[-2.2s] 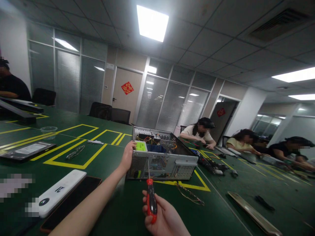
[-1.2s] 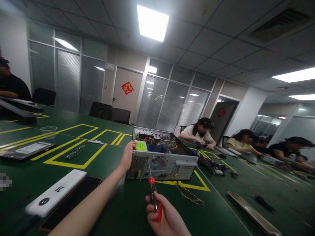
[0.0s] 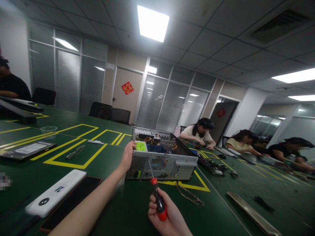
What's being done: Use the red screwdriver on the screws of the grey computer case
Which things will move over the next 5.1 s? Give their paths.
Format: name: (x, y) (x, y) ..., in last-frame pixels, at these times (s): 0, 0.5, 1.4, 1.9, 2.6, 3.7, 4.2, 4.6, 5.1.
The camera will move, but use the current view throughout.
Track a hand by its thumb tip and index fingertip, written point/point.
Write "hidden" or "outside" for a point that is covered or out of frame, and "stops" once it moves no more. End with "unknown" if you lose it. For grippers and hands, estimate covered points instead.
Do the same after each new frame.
red and black screwdriver: (156, 191) (155, 191) (155, 191) (157, 189) (155, 190) (142, 191) (137, 190) (138, 185) (134, 188)
right hand: (155, 186)/(156, 194) (157, 187)/(150, 190) (156, 186)/(150, 190) (159, 182)/(155, 192) (154, 185)/(150, 192) (143, 186)/(136, 193) (142, 209)/(134, 190) (137, 191)/(132, 194) (137, 208)/(130, 192)

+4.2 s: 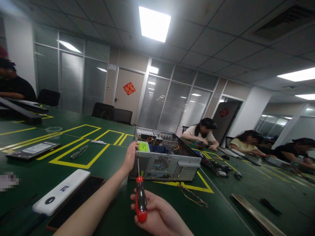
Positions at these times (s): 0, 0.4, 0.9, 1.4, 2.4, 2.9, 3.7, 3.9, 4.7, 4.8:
right hand: (146, 210)/(138, 191) (140, 192)/(136, 195) (141, 208)/(133, 193) (138, 191)/(137, 193) (138, 192)/(132, 194) (142, 188)/(133, 192) (142, 190)/(134, 196) stops

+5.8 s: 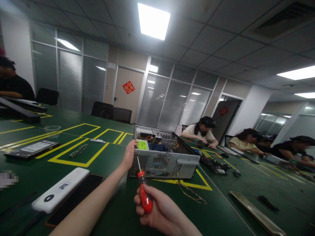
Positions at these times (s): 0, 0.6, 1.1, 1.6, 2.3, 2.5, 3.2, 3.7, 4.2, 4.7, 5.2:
right hand: (141, 183)/(138, 192) (140, 181)/(134, 191) (139, 183)/(137, 190) (146, 182)/(139, 186) (145, 180)/(143, 188) (144, 182)/(141, 189) (145, 181)/(138, 187) (146, 181)/(139, 187) (146, 181)/(140, 187) (148, 178)/(143, 185) (147, 179)/(139, 183)

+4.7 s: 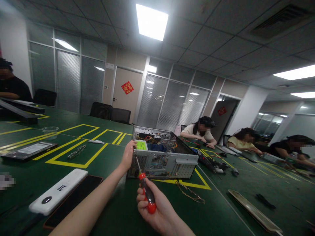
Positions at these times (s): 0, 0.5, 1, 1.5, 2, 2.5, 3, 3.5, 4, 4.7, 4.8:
red and black screwdriver: (144, 185) (144, 186) (145, 184) (152, 187) (150, 186) (150, 185) (147, 180) (151, 183) (147, 181) (153, 181) (149, 182)
right hand: (147, 178)/(141, 185) (146, 179)/(137, 184) (146, 178)/(141, 183) (154, 180)/(149, 182) (152, 180)/(147, 182) (151, 177)/(145, 181) (146, 188)/(142, 176) (144, 181)/(146, 182) (148, 195)/(143, 176) (147, 178)/(146, 177) (148, 187)/(145, 179)

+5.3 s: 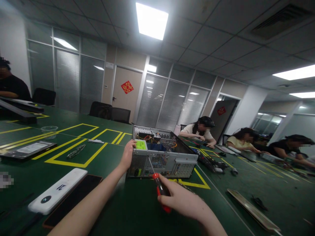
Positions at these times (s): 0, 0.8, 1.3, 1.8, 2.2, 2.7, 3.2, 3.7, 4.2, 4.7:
red and black screwdriver: (158, 184) (160, 171) (161, 169) (162, 170) (157, 173) (155, 175) (156, 175) (153, 175) (145, 177) (146, 177)
right hand: (159, 197)/(155, 176) (158, 173)/(159, 166) (161, 176)/(160, 168) (165, 173)/(165, 158) (162, 183)/(153, 168) (158, 187)/(151, 171) (157, 184)/(153, 168) (155, 186)/(148, 175) (148, 188)/(140, 177) (148, 188)/(141, 178)

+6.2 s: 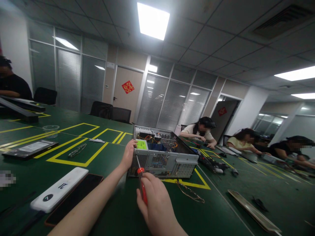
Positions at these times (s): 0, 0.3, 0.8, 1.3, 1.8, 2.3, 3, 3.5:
red and black screwdriver: (142, 180) (143, 176) (145, 174) (142, 175) (145, 176) (144, 175) (140, 177) (141, 174)
right hand: (143, 190)/(138, 180) (140, 186)/(141, 175) (146, 181)/(143, 163) (143, 187)/(141, 170) (143, 184)/(144, 164) (143, 184)/(142, 170) (143, 190)/(136, 176) (143, 190)/(136, 180)

